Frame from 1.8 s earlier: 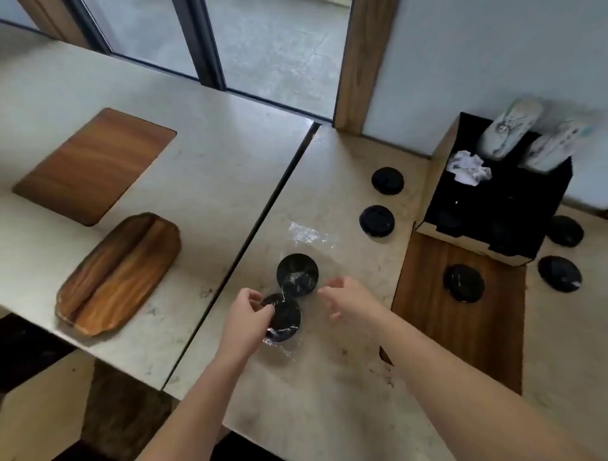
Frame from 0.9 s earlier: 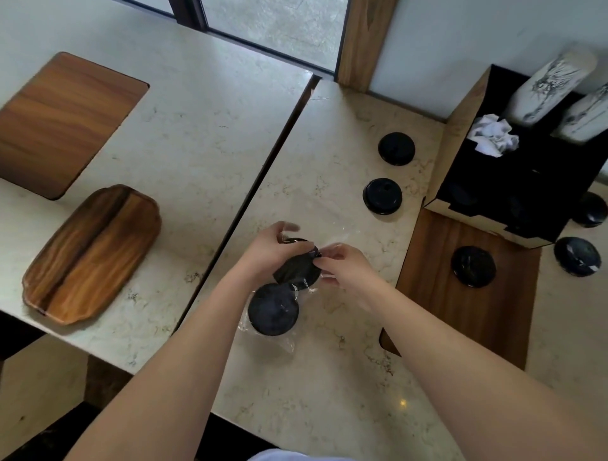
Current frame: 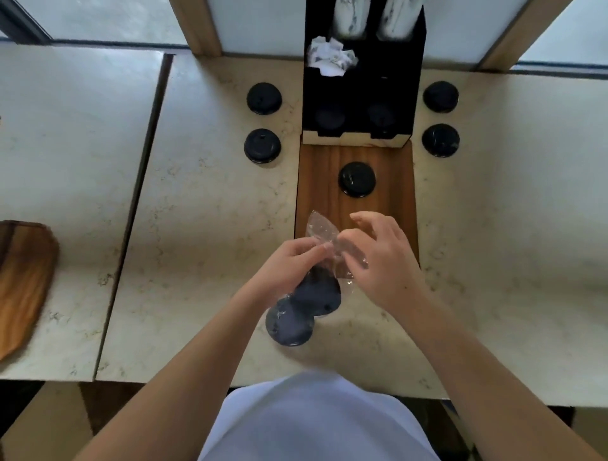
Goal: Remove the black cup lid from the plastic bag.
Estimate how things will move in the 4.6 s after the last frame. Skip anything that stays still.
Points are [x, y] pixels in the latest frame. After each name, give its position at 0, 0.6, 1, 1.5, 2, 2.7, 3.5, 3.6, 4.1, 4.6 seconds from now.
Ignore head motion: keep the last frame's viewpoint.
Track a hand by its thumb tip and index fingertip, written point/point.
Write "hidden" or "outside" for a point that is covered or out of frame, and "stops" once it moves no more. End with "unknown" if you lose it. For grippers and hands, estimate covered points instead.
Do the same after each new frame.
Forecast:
clear plastic bag: [318, 266] [324, 270] [323, 269] [329, 266] [331, 265] [324, 265] [338, 266] [336, 262] [334, 270] [319, 256]
stack of black cup lids: [318, 293] [333, 293] [330, 293] [320, 296] [322, 296] [320, 288] [331, 279] [328, 273] [335, 265] [381, 202]
stack of black cup lids: [289, 322] [304, 322] [303, 320] [292, 323] [298, 326] [292, 318] [298, 312] [295, 310] [301, 312] [276, 294]
left hand: [331, 243]/[339, 254] [337, 235]/[344, 248] [340, 233]/[342, 251] [334, 231]/[338, 256] [331, 228]/[342, 249] [336, 221]/[345, 239] [317, 284]/[321, 275] [316, 278]/[320, 270] [327, 288]/[321, 259] [284, 284]/[279, 266]
right hand: [345, 254]/[346, 237] [346, 246]/[352, 241] [347, 237]/[348, 241] [368, 218]/[370, 229] [386, 239]/[382, 249] [358, 239]/[352, 238] [346, 262]/[346, 258] [340, 264]/[342, 260] [341, 248]/[339, 246] [387, 193]/[392, 192]

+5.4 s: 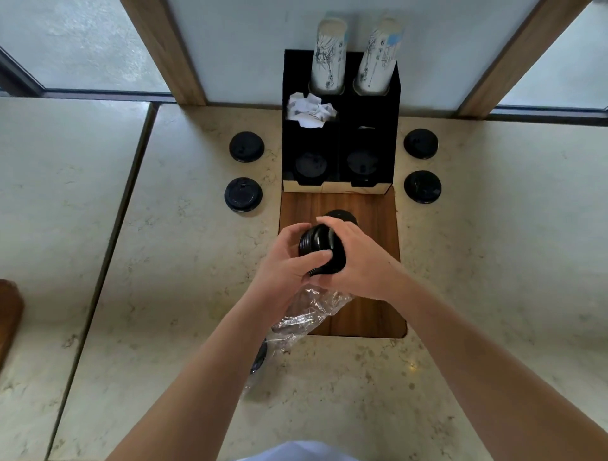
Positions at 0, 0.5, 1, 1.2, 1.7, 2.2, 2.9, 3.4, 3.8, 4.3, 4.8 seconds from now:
clear plastic bag: [299, 318] [299, 318] [299, 278] [296, 246] [296, 249] [302, 258] [321, 340] [326, 333] [323, 322] [325, 316] [328, 308]
stack of black cup lids: [321, 249] [321, 159] [313, 153] [303, 162] [304, 162] [313, 161] stops
stack of black cup lids: [258, 356] [241, 338] [256, 305] [259, 275] [256, 274] [248, 280] [281, 344] [290, 344] [287, 339] [297, 334] [307, 318]
left hand: [329, 258]/[312, 229] [253, 333]/[223, 313] [258, 318]/[252, 308] [265, 287]/[258, 279] [260, 287]/[258, 276] [257, 289]/[258, 266] [274, 329]/[269, 327] [280, 324]/[286, 313] [279, 316]/[282, 304] [285, 312]/[291, 299] [270, 292]/[290, 296]
right hand: [308, 279]/[317, 217] [311, 180]/[330, 139] [309, 176]/[318, 132] [325, 176]/[290, 146] [305, 174]/[315, 142] [338, 202]/[324, 209] [333, 328]/[322, 358] [332, 334]/[323, 339] [350, 340]/[327, 313] [313, 326]/[316, 320] [323, 309]/[325, 310]

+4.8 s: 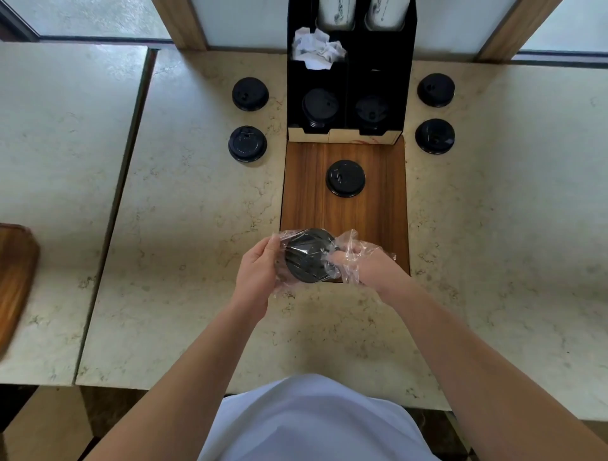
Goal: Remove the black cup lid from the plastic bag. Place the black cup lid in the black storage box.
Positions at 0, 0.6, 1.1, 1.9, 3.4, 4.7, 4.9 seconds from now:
clear plastic bag: [333, 257] [294, 249] [309, 260] [313, 249] [79, 242] [72, 216] [72, 216]
stack of black cup lids: [311, 255] [376, 224] [339, 203] [357, 199] [164, 187] [179, 151] [216, 154]
left hand: [275, 235]/[294, 239] [220, 244]/[233, 249] [255, 237]/[244, 225] [279, 234]/[258, 211] [128, 258]/[131, 269] [111, 238]/[97, 240] [194, 178]/[176, 167]
right hand: [327, 254]/[330, 256] [384, 227]/[382, 225] [350, 202]/[348, 190] [359, 199]/[360, 194] [166, 182]/[179, 184] [183, 149]/[172, 145] [216, 153]/[217, 150]

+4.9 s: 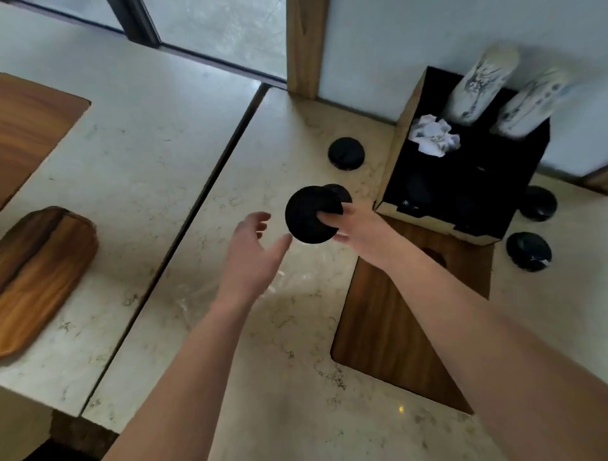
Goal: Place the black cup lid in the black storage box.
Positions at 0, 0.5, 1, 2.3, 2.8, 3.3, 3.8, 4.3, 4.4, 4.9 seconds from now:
clear plastic bag: [204, 299] [241, 302] [348, 215] stops
stack of black cup lids: [313, 214] [280, 207] [371, 229] [490, 200] [489, 189] [472, 200] [480, 206] stops
black cup lid: [338, 193] [338, 193] [338, 193] [338, 193] [338, 193] [338, 193] [338, 193] [345, 201] [354, 204] [384, 263]
left hand: [291, 237]/[272, 216] [218, 282]/[215, 285] [322, 236]/[294, 217] [495, 227]/[475, 173] [478, 210]/[467, 177] [469, 212]/[456, 188] [344, 208]/[331, 194] [354, 214]/[336, 186] [369, 216]/[344, 190] [390, 249]/[381, 244]
right hand: [317, 215]/[314, 209] [287, 209]/[285, 208] [374, 234]/[372, 226] [502, 196]/[497, 200] [489, 196]/[503, 187] [477, 202]/[496, 191] [436, 247]/[436, 237] [417, 264]/[434, 247] [410, 269]/[437, 248] [417, 264]/[437, 250]

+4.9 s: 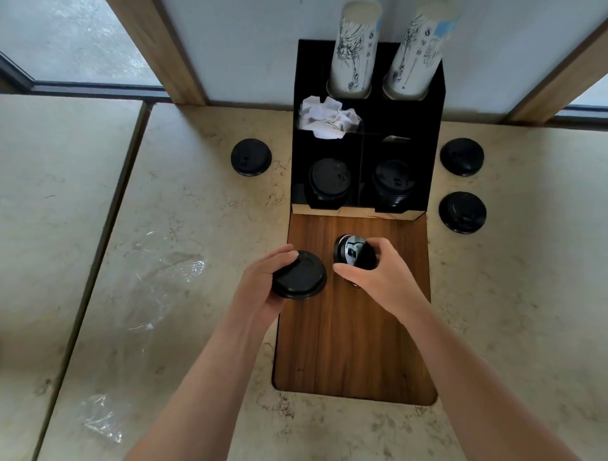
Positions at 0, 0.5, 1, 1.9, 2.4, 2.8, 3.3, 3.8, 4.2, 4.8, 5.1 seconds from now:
black cup lid: [299, 275] [312, 267] hidden hidden hidden hidden hidden hidden hidden hidden hidden
black cup lid: [354, 253] [331, 258] [406, 248] hidden hidden hidden hidden hidden hidden hidden hidden
black cup lid: [462, 212] [462, 212] [458, 209] [435, 229] [410, 188] hidden hidden hidden hidden hidden hidden
black cup lid: [462, 156] [462, 156] [462, 156] [462, 156] [454, 153] [403, 189] [255, 201] [187, 196] hidden hidden hidden
black cup lid: [251, 157] [251, 157] [251, 157] [251, 157] [251, 157] [251, 157] [251, 157] [241, 157] [198, 201] [309, 236] [341, 210]
left hand: [300, 259]/[296, 252] [314, 236]/[338, 242] [413, 229]/[426, 235] [460, 200]/[470, 212] [434, 155]/[440, 165] [384, 143]/[420, 171] [239, 179]/[273, 185] [156, 173]/[201, 182] [171, 180]/[218, 183] [311, 202]/[335, 209] [340, 199]/[352, 196]
right hand: [334, 267]/[361, 240] [315, 275]/[340, 227] [439, 215]/[469, 193] [450, 228]/[443, 194] [436, 164]/[473, 138] [391, 207]/[402, 158] [247, 221]/[244, 181] [235, 174]/[244, 142] [173, 206]/[181, 175] [292, 242]/[296, 198] [354, 214]/[350, 216]

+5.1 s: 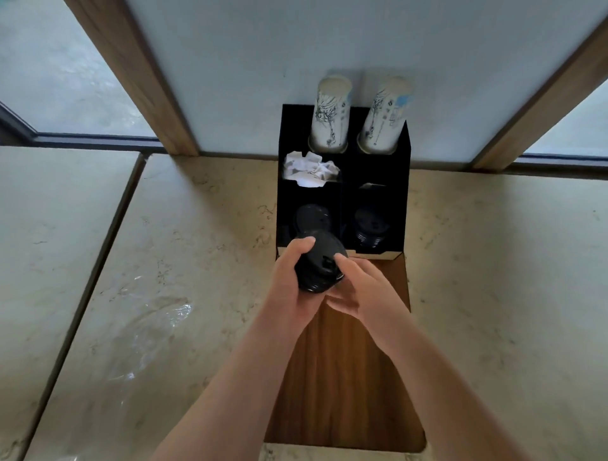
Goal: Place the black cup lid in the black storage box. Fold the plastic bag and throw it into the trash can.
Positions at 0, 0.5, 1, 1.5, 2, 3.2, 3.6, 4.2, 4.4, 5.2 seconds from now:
clear plastic bag: [133, 361] [133, 361] [133, 361] [133, 361] [133, 361] [133, 361] [133, 361] [287, 394] [320, 406] [336, 399]
black cup lid: [321, 255] [319, 223] [310, 206] [312, 209] [314, 215] stops
left hand: [319, 245]/[330, 242] [309, 219]/[298, 218] [301, 203]/[293, 203] [305, 205]/[290, 202] [311, 228]/[305, 204] [115, 422]/[115, 415] [69, 451]/outside outside outside [315, 372]/[317, 369]
right hand: [334, 257]/[331, 258] [340, 223]/[339, 222] [326, 198]/[335, 199] [325, 208]/[328, 193] [321, 227]/[316, 197] [218, 362]/[224, 347] [114, 373]/[140, 381] [305, 378]/[301, 380] [347, 377]/[348, 382] [352, 386]/[351, 389]

